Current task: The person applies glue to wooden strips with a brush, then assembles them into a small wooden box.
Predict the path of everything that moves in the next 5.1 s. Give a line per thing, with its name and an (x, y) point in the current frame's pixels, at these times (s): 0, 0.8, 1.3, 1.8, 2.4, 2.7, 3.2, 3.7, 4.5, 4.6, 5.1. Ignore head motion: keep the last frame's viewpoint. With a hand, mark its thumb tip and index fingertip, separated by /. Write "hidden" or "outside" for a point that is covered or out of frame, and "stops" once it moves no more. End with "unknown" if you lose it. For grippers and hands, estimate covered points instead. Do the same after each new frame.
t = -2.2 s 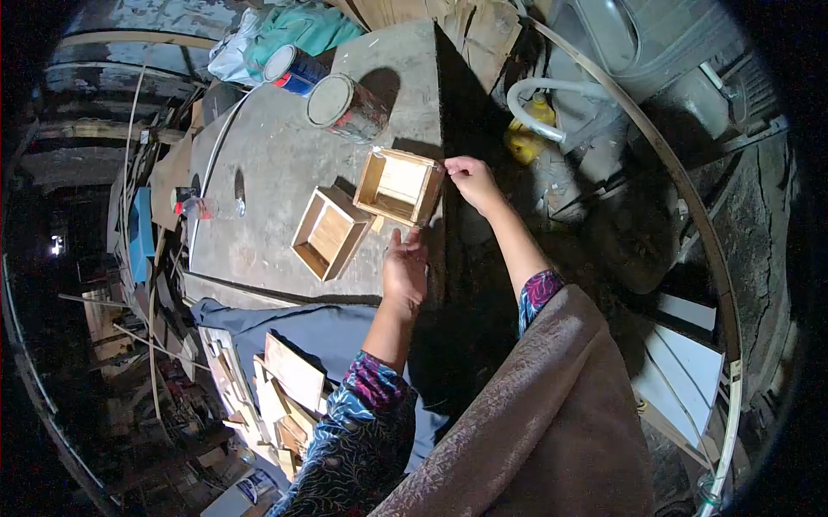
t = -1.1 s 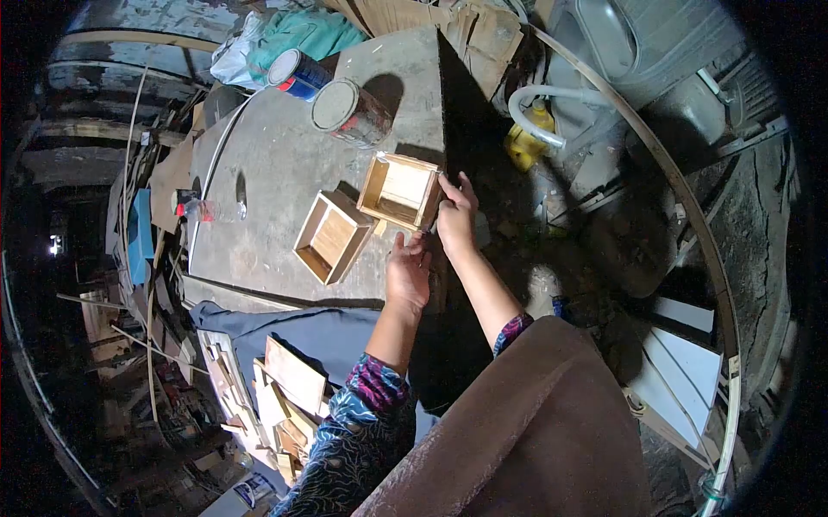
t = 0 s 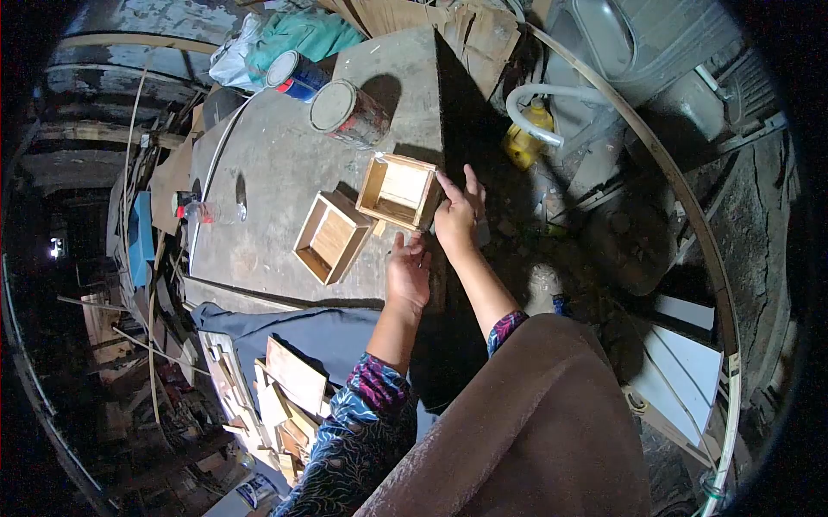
left hand: (418, 247)/(400, 234) (418, 249)/(401, 234) (405, 229)/(386, 219) (424, 212)/(417, 202) stops
right hand: (450, 202)/(442, 176) (450, 204)/(442, 184) (452, 212)/(445, 198) (450, 233)/(437, 219) (444, 248)/(433, 225) (452, 226)/(447, 201) (455, 200)/(448, 179) stops

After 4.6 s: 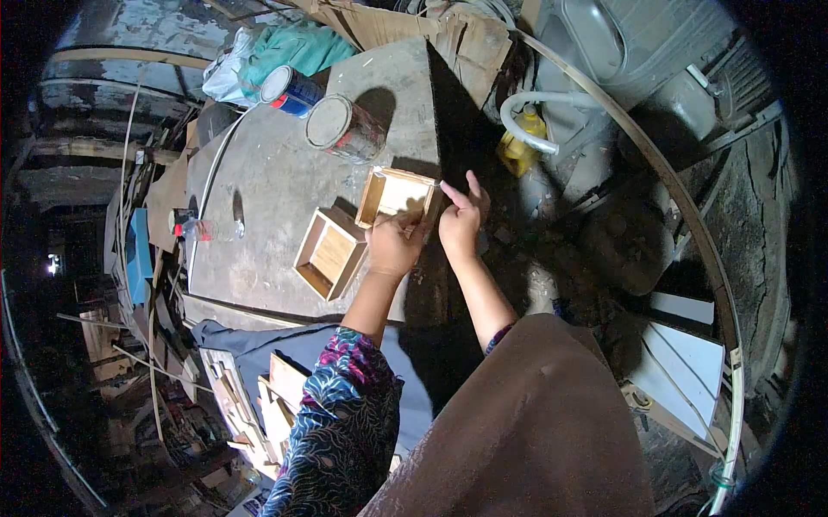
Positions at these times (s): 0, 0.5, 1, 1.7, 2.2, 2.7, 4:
right hand: (454, 206)/(440, 185) (453, 209)/(440, 187) (451, 210)/(438, 190) (459, 216)/(444, 196) (453, 216)/(444, 200) (449, 244)/(440, 234) (431, 267)/(427, 255)

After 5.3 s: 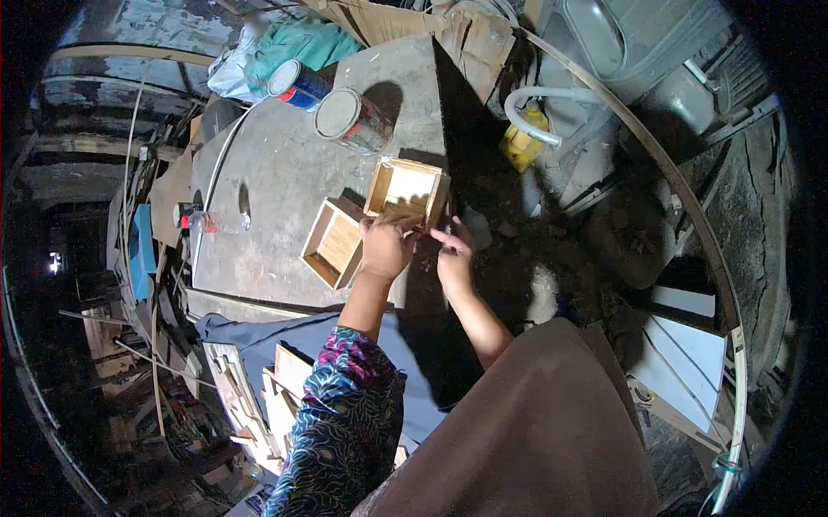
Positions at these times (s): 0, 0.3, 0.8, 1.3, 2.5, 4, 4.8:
left hand: (417, 235)/(419, 221) (416, 235)/(418, 221) (418, 235)/(420, 220) (416, 236)/(420, 223) (398, 293)/(396, 279) (374, 409)/(371, 403) (386, 442)/(383, 437)
right hand: (446, 249)/(434, 232) (450, 247)/(432, 231) (454, 203)/(447, 180) (458, 201)/(444, 178) (393, 162)/(383, 156) (428, 206)/(415, 203) (438, 261)/(421, 229)

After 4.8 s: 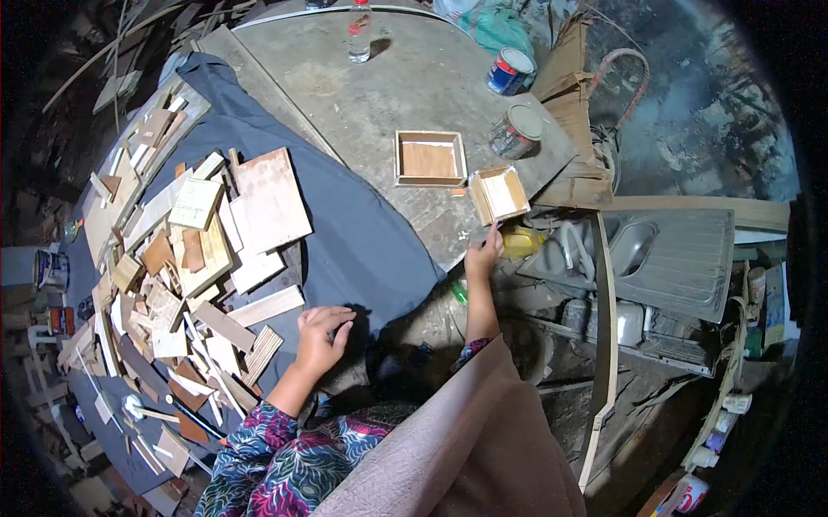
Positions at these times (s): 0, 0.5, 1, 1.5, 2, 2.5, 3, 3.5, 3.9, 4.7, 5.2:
flat wooden glue stick: (157, 415) (157, 415) (157, 415) (157, 415) (146, 411) (135, 427) (205, 422) (495, 331) (511, 270) (538, 252) (544, 233)
left hand: (347, 325)/(351, 317) (312, 356)/(308, 349) (213, 453)/(209, 451) (182, 492)/(179, 491) (172, 487)/(169, 486) (136, 453)/(139, 441) (186, 430)/(196, 427) (384, 401)/(384, 372) (337, 380)/(339, 369) stops
right hand: (479, 244)/(497, 221) (485, 226)/(480, 221) (172, 409)/(168, 402) (160, 425)/(152, 417) (157, 430)/(150, 422) (154, 462)/(148, 452) (237, 486)/(233, 463) (503, 363)/(510, 343) (516, 289)/(519, 278) (553, 250)/(546, 253) (557, 224)/(550, 231)

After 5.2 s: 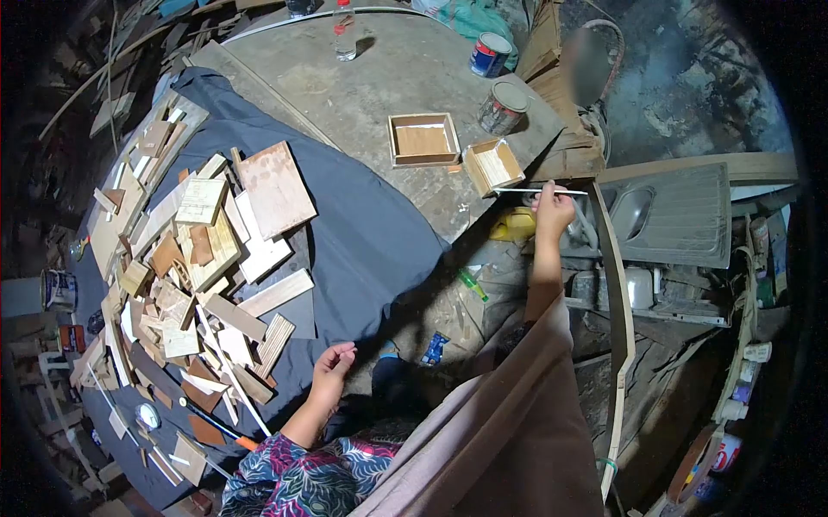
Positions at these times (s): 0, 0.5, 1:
flat wooden glue stick: (540, 191) (546, 212) (534, 222)
right hand: (549, 180)/(545, 187) (573, 211)/(554, 222) (559, 227)/(541, 233)

